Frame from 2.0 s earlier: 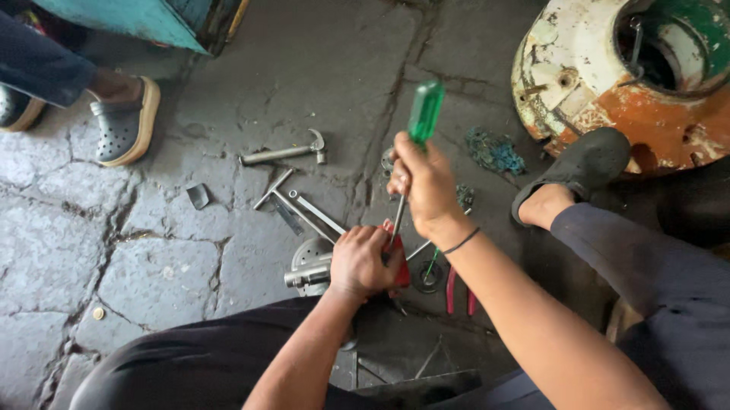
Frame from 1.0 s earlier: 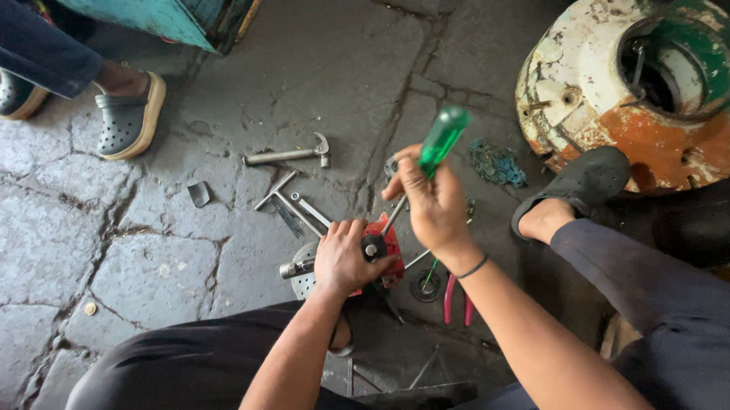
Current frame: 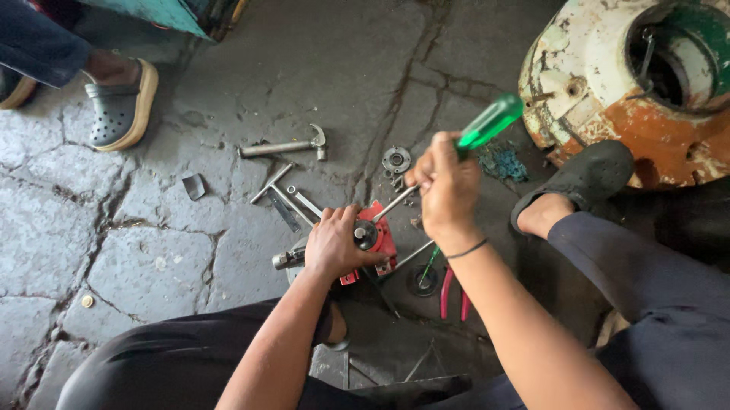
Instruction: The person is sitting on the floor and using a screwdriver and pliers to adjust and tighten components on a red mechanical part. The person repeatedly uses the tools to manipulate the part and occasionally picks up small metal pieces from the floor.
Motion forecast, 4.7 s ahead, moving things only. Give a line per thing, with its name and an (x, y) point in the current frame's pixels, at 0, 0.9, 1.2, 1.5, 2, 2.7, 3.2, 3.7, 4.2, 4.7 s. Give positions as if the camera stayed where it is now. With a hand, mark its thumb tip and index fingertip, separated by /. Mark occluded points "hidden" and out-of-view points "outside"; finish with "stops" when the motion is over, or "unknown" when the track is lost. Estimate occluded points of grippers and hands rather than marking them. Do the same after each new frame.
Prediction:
large green-handled screwdriver: (449, 157) (481, 162) (475, 158) (471, 155) (452, 160) (427, 168) (427, 163) (423, 161) (418, 163) (408, 168)
left hand: (384, 262)/(357, 209) (392, 243)/(352, 215) (384, 250)/(349, 214) (383, 250)/(351, 214) (387, 249)/(351, 215) (376, 236)/(347, 207) (379, 236)/(350, 210) (388, 247)/(376, 225) (384, 219)/(383, 214) (387, 209)/(380, 206)
right hand: (438, 135)/(435, 155) (496, 133)/(483, 144) (487, 124)/(475, 138) (479, 123)/(467, 138) (451, 131)/(444, 151) (415, 148)/(409, 160) (411, 143)/(408, 153) (407, 143)/(405, 154) (399, 149)/(396, 155) (383, 160)/(382, 164)

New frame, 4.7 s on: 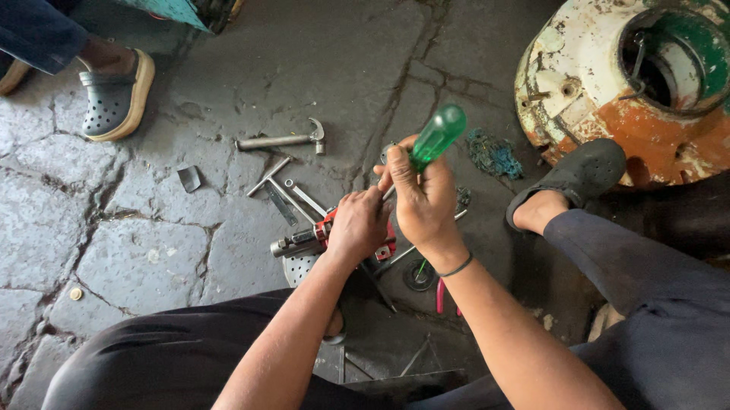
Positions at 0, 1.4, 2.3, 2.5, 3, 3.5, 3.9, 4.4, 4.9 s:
large green-handled screwdriver: (414, 163) (349, 249) (372, 173) (364, 156) (375, 154) (386, 156) (384, 146) (387, 144) (384, 155)
steel claw hammer: (287, 140) (287, 140) (456, 125) (547, 125) (503, 149) (453, 114) (456, 117) (458, 109) (459, 118)
red mechanical part with metal shaft: (352, 233) (338, 212) (333, 227) (333, 223) (350, 227) (348, 226) (348, 220) (348, 218) (339, 223)
left hand: (389, 205)/(381, 202) (363, 194)/(367, 208) (373, 182)/(368, 190) (372, 171)/(364, 188) (386, 174)/(380, 188) (396, 177)/(378, 192) (399, 180)/(379, 178) (385, 181)/(372, 179) (388, 173)/(372, 186)
right hand: (394, 152)/(392, 157) (317, 163)/(298, 158) (468, 167)/(468, 114) (564, 153)/(545, 110) (477, 147)/(461, 102) (391, 128)/(392, 92) (398, 131)/(402, 96) (406, 125)/(405, 94) (404, 128)/(405, 99)

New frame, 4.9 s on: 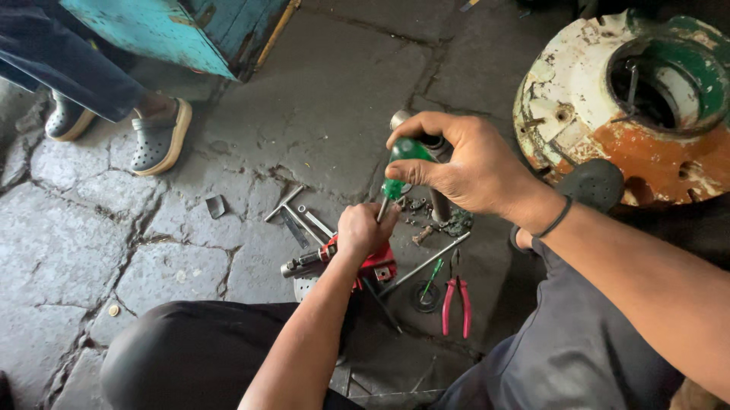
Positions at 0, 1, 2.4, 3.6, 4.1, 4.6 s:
large green-handled screwdriver: (389, 195) (385, 191) (384, 187) (445, 170) (453, 184) (447, 187)
steel claw hammer: (433, 166) (439, 170) (461, 173) (484, 154) (490, 165) (484, 164)
red mechanical part with metal shaft: (354, 257) (352, 243) (357, 251) (359, 246) (366, 241) (371, 243)
left hand: (398, 210)/(384, 223) (391, 208)/(378, 213) (376, 191)/(367, 203) (386, 237)/(372, 206) (370, 261)/(359, 197) (379, 266)/(364, 214)
right hand: (391, 175)/(394, 150) (392, 176)/(396, 149) (408, 182)/(415, 149) (451, 151)/(460, 125) (456, 164)/(465, 137) (451, 167)/(456, 140)

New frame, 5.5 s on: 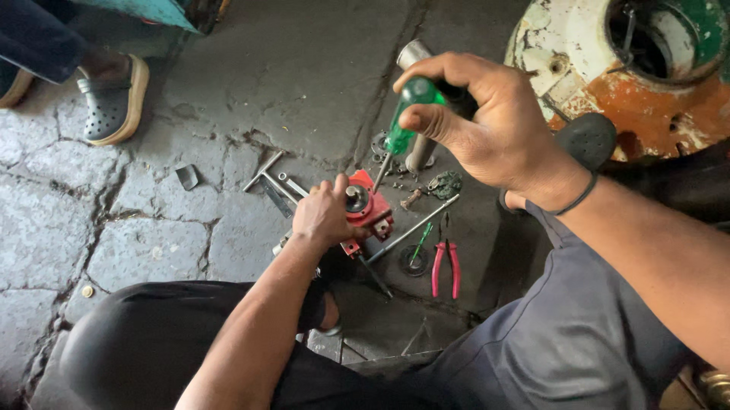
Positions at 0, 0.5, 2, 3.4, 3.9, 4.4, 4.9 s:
steel claw hammer: (433, 117) (416, 122) (430, 122) outside (459, 12) (459, 11) outside
left hand: (365, 236)/(341, 183) (366, 241)/(341, 193) (392, 173)/(374, 186) (392, 171)/(379, 179) (390, 166)/(377, 175) stops
right hand: (401, 127)/(406, 90) (390, 139)/(384, 101) (408, 126)/(400, 90) (495, 64)/outside (480, 73)/outside (472, 69)/outside (525, 15)/outside

